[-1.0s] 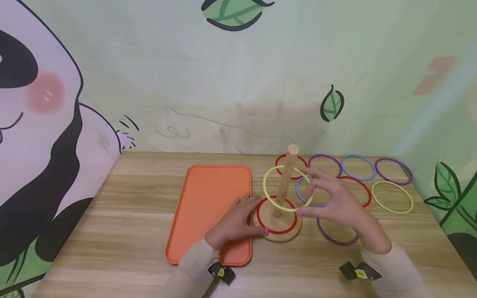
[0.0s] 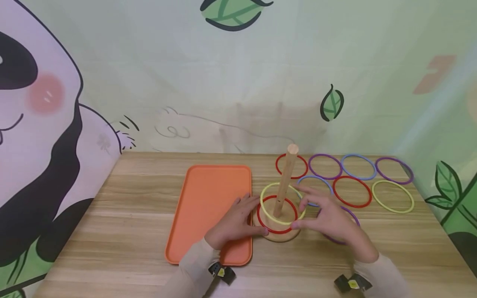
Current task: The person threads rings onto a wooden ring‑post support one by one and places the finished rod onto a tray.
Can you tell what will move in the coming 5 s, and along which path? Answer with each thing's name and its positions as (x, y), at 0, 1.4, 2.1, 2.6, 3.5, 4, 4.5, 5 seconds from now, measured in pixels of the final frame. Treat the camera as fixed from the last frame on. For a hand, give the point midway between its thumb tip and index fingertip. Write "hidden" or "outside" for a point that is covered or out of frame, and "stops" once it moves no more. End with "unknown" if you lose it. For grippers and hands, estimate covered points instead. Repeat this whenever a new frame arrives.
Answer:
yellow plastic ring: (283, 204) (279, 212) stops
right hand: (290, 214) (285, 220) (278, 212) (278, 213) (281, 210) (321, 215) (338, 227) (340, 234)

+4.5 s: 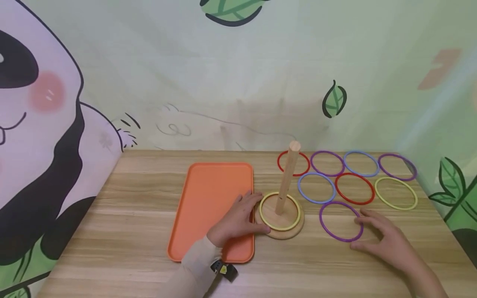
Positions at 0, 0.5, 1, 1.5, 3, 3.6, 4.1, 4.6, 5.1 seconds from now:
purple plastic ring: (341, 222) (344, 223) (345, 224) (345, 223) (348, 218) (347, 209) (347, 202) (347, 195) (347, 191)
right hand: (341, 224) (343, 231) (345, 234) (344, 233) (345, 230) (345, 220) (345, 214) (346, 209) (347, 204)

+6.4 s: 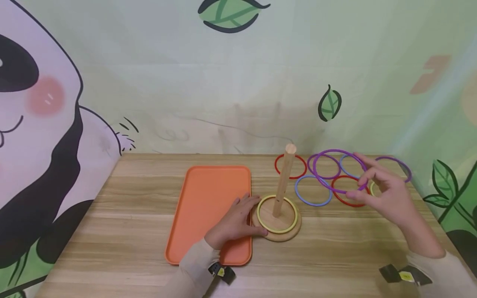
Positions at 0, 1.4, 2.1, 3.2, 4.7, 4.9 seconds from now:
purple plastic ring: (341, 171) (341, 153) (333, 144) (310, 146) (295, 169) (294, 172)
right hand: (344, 188) (344, 172) (338, 164) (318, 167) (302, 188) (301, 190)

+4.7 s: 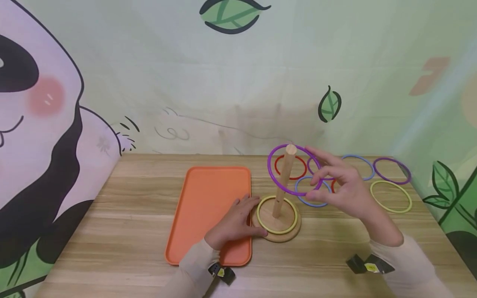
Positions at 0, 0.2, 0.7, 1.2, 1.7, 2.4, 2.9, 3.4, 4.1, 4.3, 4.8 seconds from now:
purple plastic ring: (295, 170) (294, 172) (289, 185) (286, 197) (284, 201) (281, 207) (280, 209) (279, 212) stops
right hand: (303, 188) (302, 191) (295, 202) (292, 211) (289, 214) (284, 218) (283, 218) (281, 221) (279, 217) (277, 217) (289, 204)

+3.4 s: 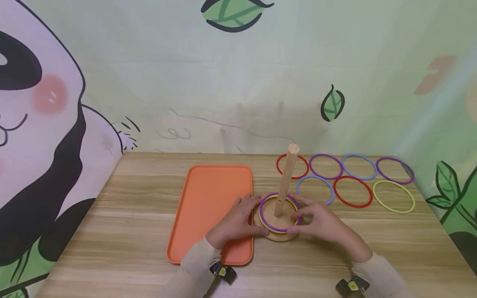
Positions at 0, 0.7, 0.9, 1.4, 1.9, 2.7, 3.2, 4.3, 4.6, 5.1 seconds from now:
blue plastic ring: (315, 190) (315, 190) (315, 190) (315, 190) (316, 191) (318, 206) (322, 214) (324, 202) (326, 195) (327, 188)
right hand: (283, 221) (280, 217) (279, 216) (291, 204) (309, 201) (314, 218) (315, 224) (319, 214) (321, 208) (325, 201)

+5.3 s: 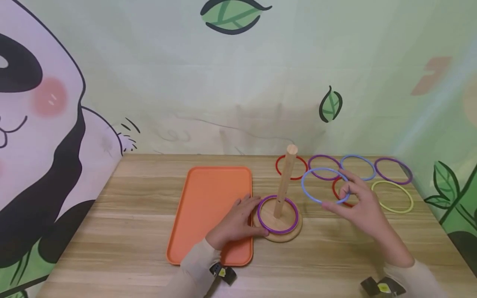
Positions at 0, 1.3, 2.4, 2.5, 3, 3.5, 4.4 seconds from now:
blue plastic ring: (326, 186) (329, 168) (335, 153) (335, 151) (333, 145) (324, 143) (306, 158)
right hand: (324, 199) (330, 183) (338, 170) (338, 169) (337, 164) (329, 163) (312, 179)

